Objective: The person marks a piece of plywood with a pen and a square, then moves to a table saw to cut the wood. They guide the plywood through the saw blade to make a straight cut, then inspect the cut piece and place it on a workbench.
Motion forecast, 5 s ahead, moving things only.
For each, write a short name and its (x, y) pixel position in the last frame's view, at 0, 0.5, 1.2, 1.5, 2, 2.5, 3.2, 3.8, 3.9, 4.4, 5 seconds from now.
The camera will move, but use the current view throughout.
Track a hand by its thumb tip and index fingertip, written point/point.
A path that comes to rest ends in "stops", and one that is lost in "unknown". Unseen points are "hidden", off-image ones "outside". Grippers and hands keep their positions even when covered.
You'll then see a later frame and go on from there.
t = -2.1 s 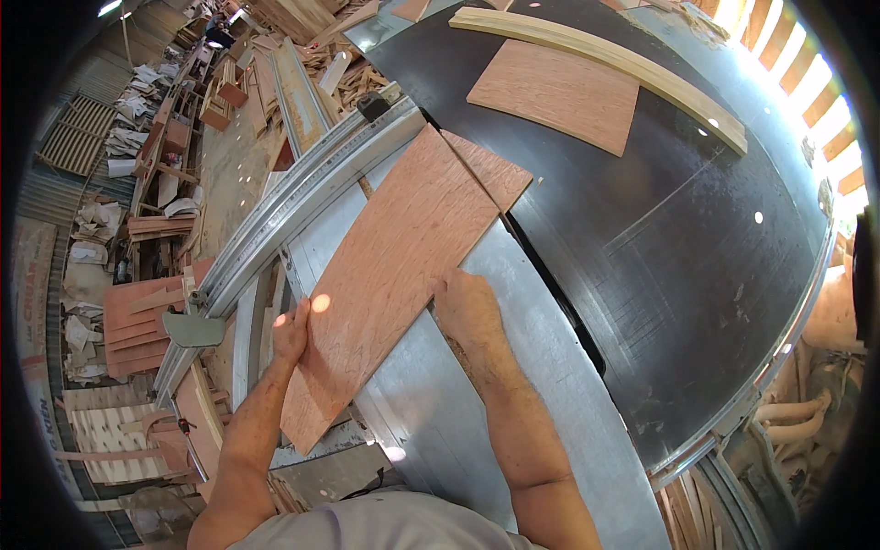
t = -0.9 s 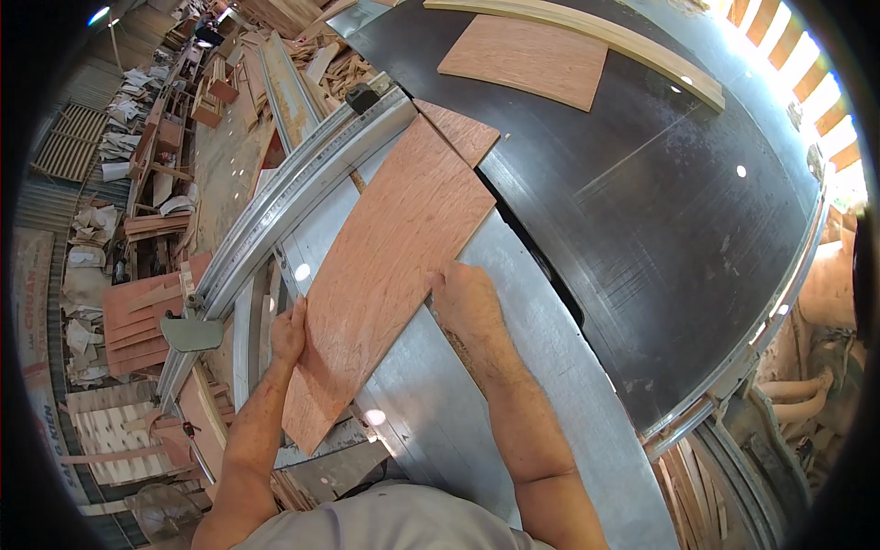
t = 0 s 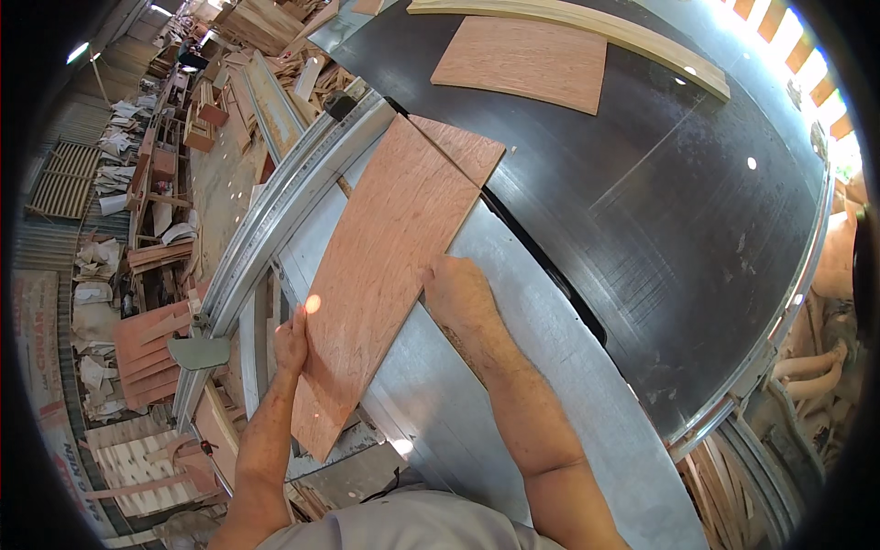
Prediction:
plywood board with angled end: (380, 267) (376, 267) (378, 274) (384, 290) (401, 315) (386, 362) (297, 546) outside outside outside (276, 536)
blue pen: hidden hidden hidden hidden hidden hidden (336, 532) (297, 499) (306, 517) (346, 548) outside
metal sliding saw table with fence: (433, 378) (431, 376) (433, 389) (443, 408) (468, 436) (437, 475) stops
left hand: (301, 308)/(304, 327) (298, 305)/(304, 321) (302, 313)/(306, 335) (307, 326)/(311, 347) (318, 349)/(321, 362) (304, 376)/(315, 380) (262, 529)/(271, 523) outside outside outside (254, 543)/(262, 545)
right hand: (425, 274)/(440, 280) (423, 270)/(437, 278) (430, 282)/(445, 287) (440, 299)/(454, 304) (463, 329)/(476, 332) outside outside (302, 515)/(308, 485) (304, 525)/(307, 501) (337, 540)/(342, 537) outside/(339, 549)

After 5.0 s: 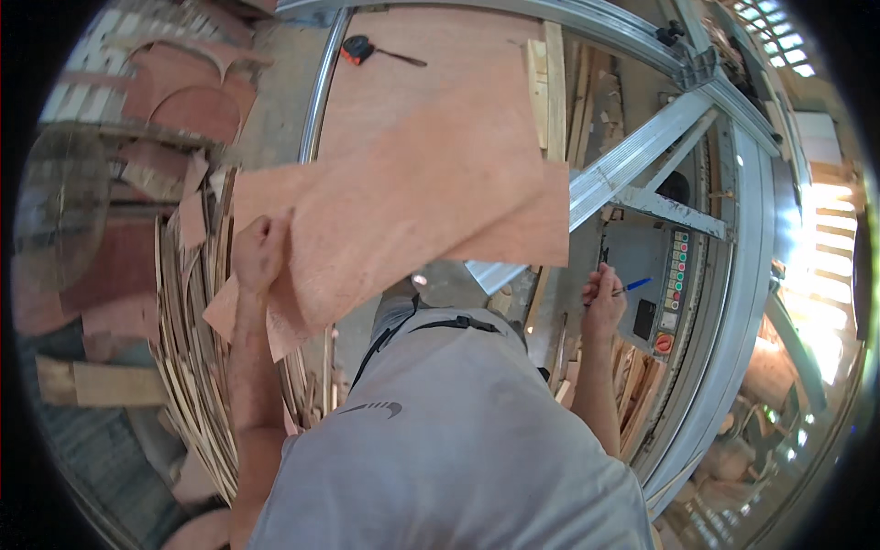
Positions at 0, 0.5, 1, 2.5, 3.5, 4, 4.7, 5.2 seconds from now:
plywood board with angled end: (392, 213) (404, 216) (388, 220) (398, 221) (367, 220) (393, 202) (389, 200) (385, 212)
blue pen: (630, 286) (577, 281) (617, 204) (599, 225) (609, 174) (618, 162) (611, 163) (607, 167)
left hand: (285, 211)/(277, 234) (364, 164)/(352, 159) (257, 224)/(252, 225) (233, 221)/(238, 230) (246, 188)/(249, 185) (263, 173)/(264, 169) (262, 177)/(259, 175) (250, 199)/(253, 197)
right hand: (607, 271)/(600, 265) (553, 273)/(551, 277) (597, 203)/(600, 218) (579, 219)/(574, 229) (594, 182)/(593, 186) (601, 164)/(601, 167) (592, 163)/(595, 169) (588, 175)/(590, 186)

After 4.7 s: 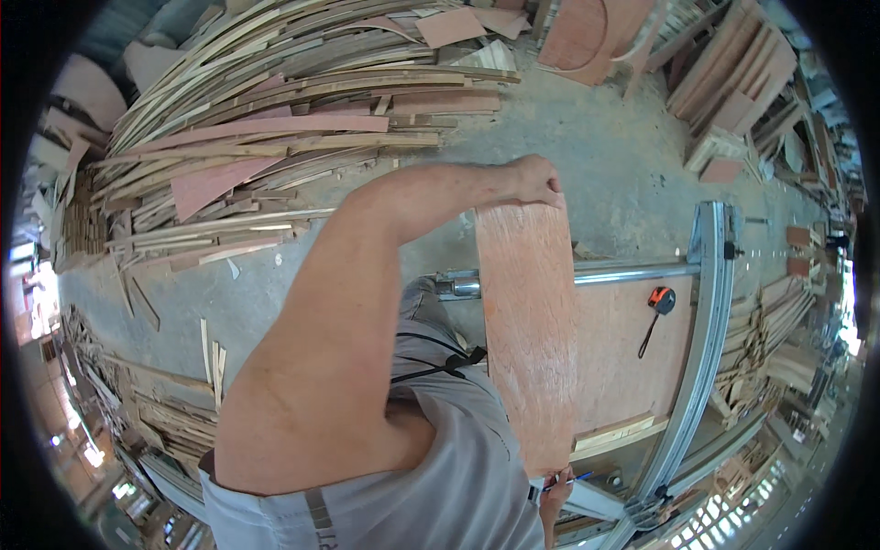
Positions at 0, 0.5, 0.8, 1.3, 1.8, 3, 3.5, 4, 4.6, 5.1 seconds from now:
plywood board with angled end: (529, 337) (520, 346) (518, 368) (533, 373) (528, 361) (534, 391) stops
blue pen: (571, 480) (556, 476) (554, 461) (513, 476) (454, 426) (506, 428) (514, 424) (506, 424) (468, 419) (439, 414)
left hand: (556, 208)/(554, 193) (533, 195)/(529, 187) (576, 263)/(588, 244) (564, 282)/(567, 270) (570, 336)/(584, 326) (557, 425)/(568, 416) stops
right hand: (568, 467)/(564, 468) (560, 467)/(553, 470) (557, 457)/(551, 456) (529, 486)/(524, 481) (476, 458)/(476, 449) (543, 481)/(546, 478) (550, 473)/(552, 470) (543, 478)/(545, 476) (513, 481)/(517, 482) (491, 482)/(496, 482)

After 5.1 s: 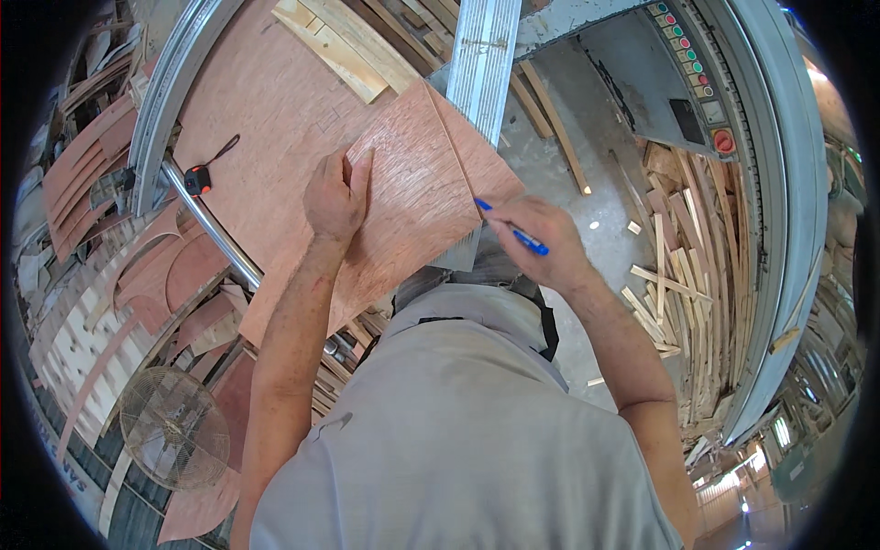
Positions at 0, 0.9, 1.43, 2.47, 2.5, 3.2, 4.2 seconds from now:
plywood board with angled end: (369, 220) (292, 119) (278, 101) stops
rectangular plywood board: (484, 168) (398, 224) (542, 176) outside outside outside hidden
blue pen: (513, 227) (589, 206) (741, 188) hidden hidden hidden hidden
left hand: (369, 159)/(351, 148) (222, 43)/(234, 51) (424, 222)/(401, 204) outside outside unknown
right hand: (502, 225)/(499, 217) (563, 183)/(552, 175) (757, 167)/(740, 159) unknown

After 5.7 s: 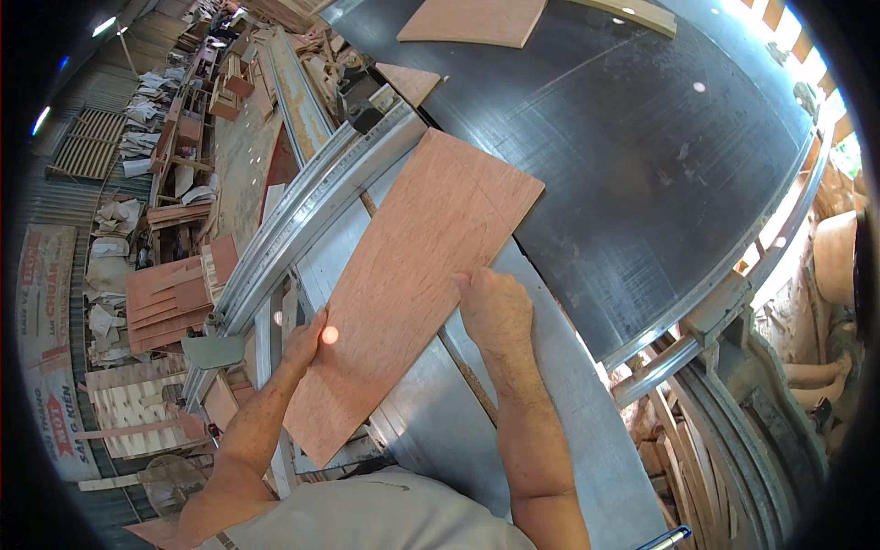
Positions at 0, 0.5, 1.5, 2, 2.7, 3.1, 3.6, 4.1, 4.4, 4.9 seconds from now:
rectangular plywood board: (406, 282) (401, 269) (403, 259) (405, 257) (400, 252) stops
metal sliding saw table with fence: (447, 406) (440, 385) (437, 371) (438, 371) (433, 361) (431, 354) (429, 352) (433, 364) (435, 366) (432, 358)
left hand: (322, 310)/(324, 331) (319, 300)/(323, 322) (321, 291)/(321, 313) (322, 290)/(323, 312) stops
right hand: (460, 281)/(475, 294) (454, 265)/(467, 279) (451, 255)/(465, 269) (452, 252)/(466, 264) (447, 245)/(463, 255) (447, 241)/(462, 251) (447, 242)/(464, 255) (452, 249)/(468, 263) (452, 249)/(470, 265) (450, 242)/(467, 257)

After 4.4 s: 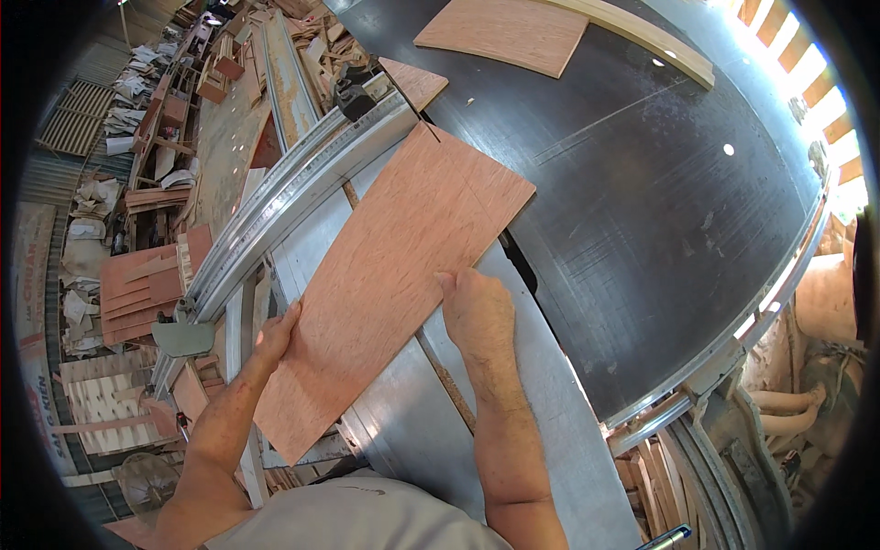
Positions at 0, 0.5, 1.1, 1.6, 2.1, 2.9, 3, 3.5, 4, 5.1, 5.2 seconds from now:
rectangular plywood board: (385, 278) (383, 271) (381, 263) (381, 260) (377, 258) (374, 249) stops
metal sliding saw table with fence: (418, 406) (416, 399) (413, 390) (412, 386) (410, 381) (408, 372) (408, 370) (404, 364) (399, 363) (408, 368) (407, 367)
left hand: (297, 303)/(296, 324) (296, 297)/(298, 319) (296, 290)/(297, 312) (296, 283)/(299, 308) (293, 282)/(301, 306) (293, 275)/(293, 300) (293, 274)/(295, 298) (293, 266)/(292, 292) stops
right hand: (443, 279)/(461, 297) (442, 270)/(458, 288) (439, 261)/(453, 276) (435, 256)/(453, 273) (436, 251)/(450, 266) (431, 238)/(444, 254) (432, 236)/(444, 253) (427, 229)/(443, 246) stops

